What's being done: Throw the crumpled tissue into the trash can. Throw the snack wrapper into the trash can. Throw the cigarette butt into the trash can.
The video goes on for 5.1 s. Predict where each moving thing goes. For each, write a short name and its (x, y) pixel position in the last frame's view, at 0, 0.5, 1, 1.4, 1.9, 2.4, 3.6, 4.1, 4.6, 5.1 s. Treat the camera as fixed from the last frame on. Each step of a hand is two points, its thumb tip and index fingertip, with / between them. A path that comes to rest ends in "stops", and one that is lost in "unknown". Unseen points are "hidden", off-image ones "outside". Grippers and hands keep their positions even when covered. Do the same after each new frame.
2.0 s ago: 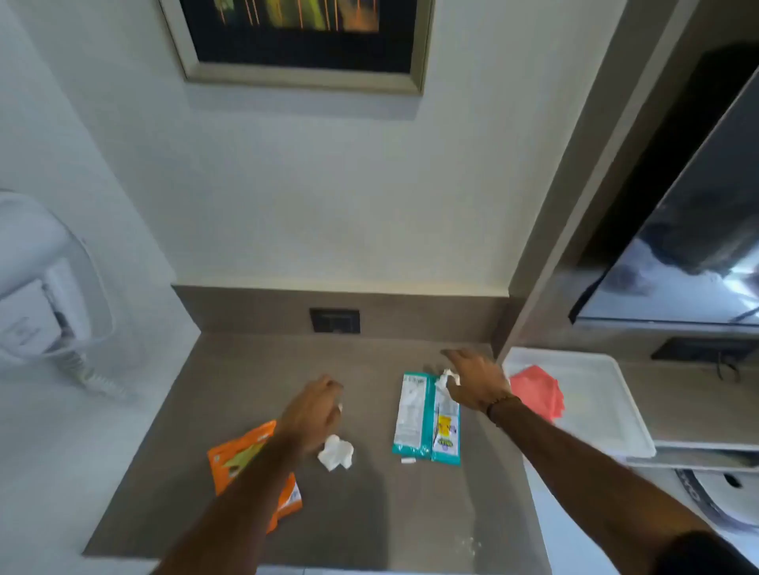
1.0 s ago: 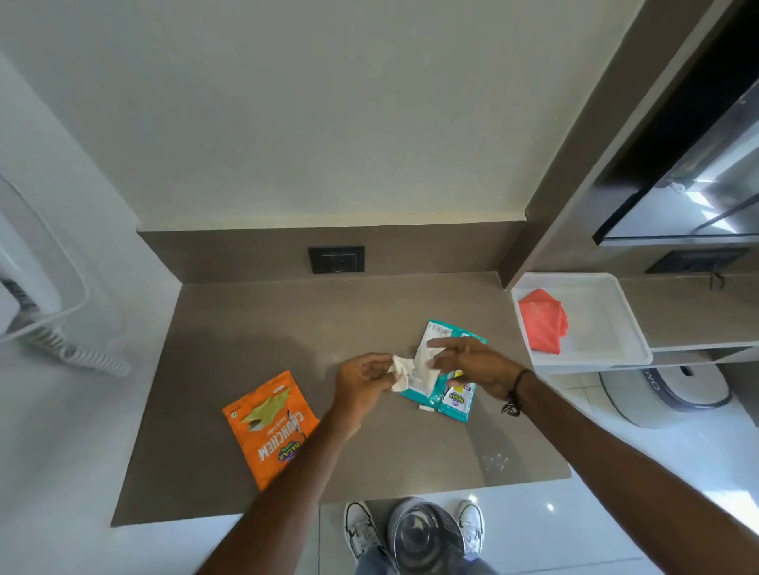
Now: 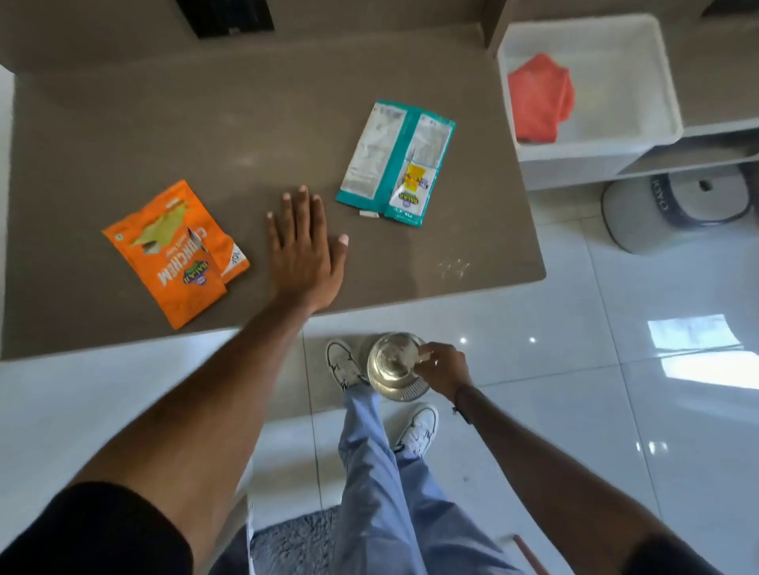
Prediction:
crumpled white tissue: (417, 357) (427, 361) (392, 362) (392, 362) (392, 362) (392, 362) hidden hidden hidden hidden
crumpled white tissue: (417, 357) (426, 361) (386, 359) (386, 359) (386, 359) (386, 359) hidden hidden hidden hidden
orange snack wrapper: (177, 253) (177, 253) (177, 253) (181, 247) (307, 154) (406, 160) (435, 316) (420, 377) (387, 362) (387, 362)
teal snack wrapper: (396, 162) (396, 162) (396, 162) (396, 162) (396, 162) (396, 162) (472, 340) (426, 412) (400, 364) (400, 364)
left hand: (339, 241)/(311, 205) (338, 236)/(308, 200) (286, 233)/(281, 206) (163, 261)/(138, 273) (295, 143)/(292, 143) (379, 165)/(362, 141) (321, 234)/(297, 211) (324, 248)/(287, 218) stops
right hand: (417, 371)/(416, 357) (432, 372)/(423, 357) (379, 323)/(362, 327) (205, 233)/(226, 229) (339, 170)/(338, 159) (433, 180)/(435, 184) (477, 281)/(461, 277) (445, 371)/(434, 368) (435, 354)/(428, 349) (385, 220)/(370, 204)

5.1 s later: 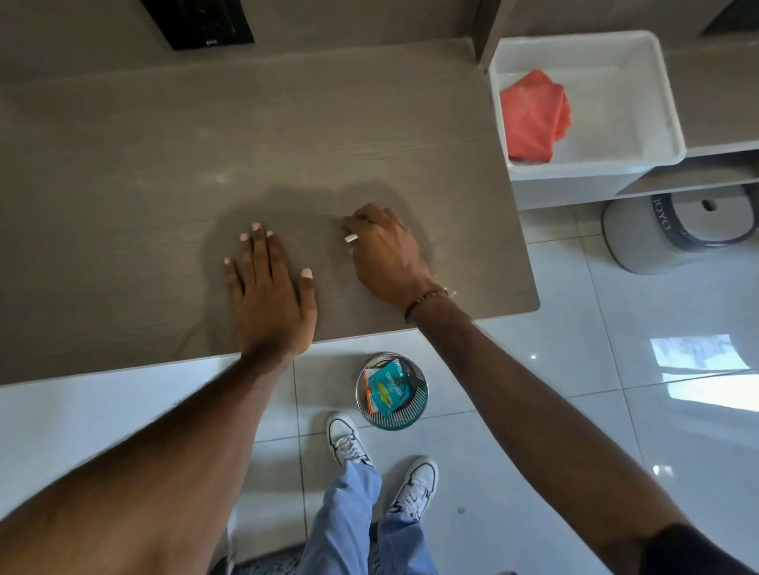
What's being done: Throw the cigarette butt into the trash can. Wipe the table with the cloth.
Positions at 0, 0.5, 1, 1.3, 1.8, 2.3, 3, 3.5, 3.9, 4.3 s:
red cloth: (534, 115) (534, 115) (534, 115) (534, 115) (534, 115) (534, 115) (544, 104) (554, 95) (461, 182) (436, 193)
left hand: (299, 270)/(260, 236) (300, 270)/(262, 236) (300, 270)/(260, 235) (299, 270)/(260, 237) (300, 270)/(260, 236) (355, 215)/(336, 204) (523, 106)/(522, 82) (530, 101)/(534, 85) (432, 180)/(434, 166) (367, 246)/(362, 229)
right hand: (365, 244)/(349, 227) (341, 252)/(341, 240) (399, 382)/(398, 377) (404, 402)/(405, 392) (450, 331)/(445, 328) (522, 185)/(518, 181) (552, 113)/(558, 112) (566, 97)/(558, 92) (471, 194)/(480, 183) (480, 238)/(489, 251)

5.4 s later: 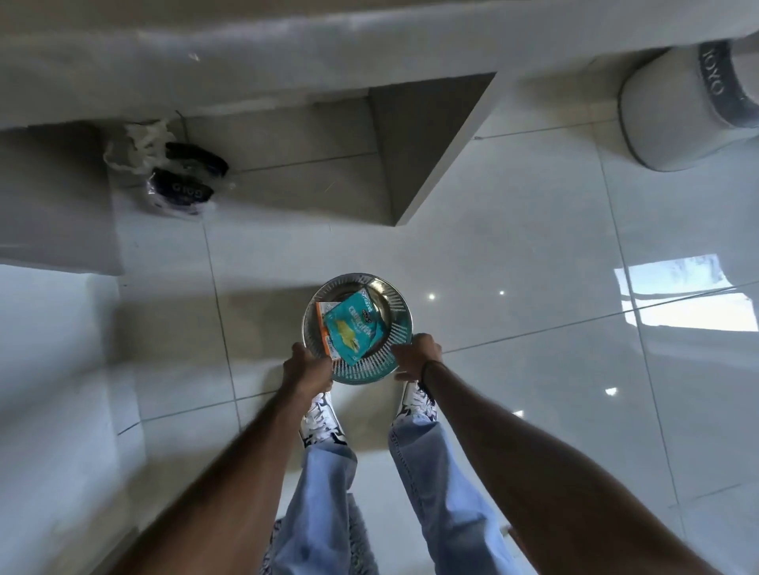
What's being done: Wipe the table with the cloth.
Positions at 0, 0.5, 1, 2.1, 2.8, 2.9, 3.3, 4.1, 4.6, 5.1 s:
red cloth: hidden outside outside (370, 213) (300, 247) (316, 230) (412, 45) outside stops
small round metal trash can: (357, 328) (385, 385) (354, 282) (343, 321) (334, 318) (337, 324) (314, 327) (354, 344) (363, 353) (360, 342)
left hand: (327, 359)/(314, 359) (290, 431)/(284, 419) (144, 369)/(155, 357) (154, 343)/(161, 335) (128, 414)/(119, 403) (99, 425)/(101, 405) (62, 471)/(63, 445) (294, 363)/(286, 361) (307, 418)/(319, 372) (223, 441)/(269, 363)
right hand: (392, 349)/(398, 353) (481, 428)/(490, 431) unknown

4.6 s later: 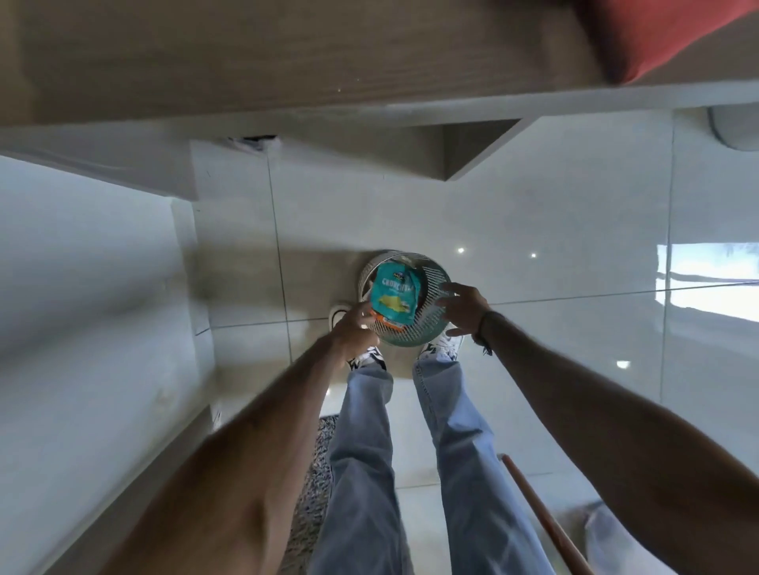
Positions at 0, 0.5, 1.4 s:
red cloth: (664, 30) (664, 30) outside
left hand: (364, 342)/(374, 309) (371, 342)/(390, 300) outside
right hand: (444, 312)/(439, 292) (493, 314)/(470, 293) outside

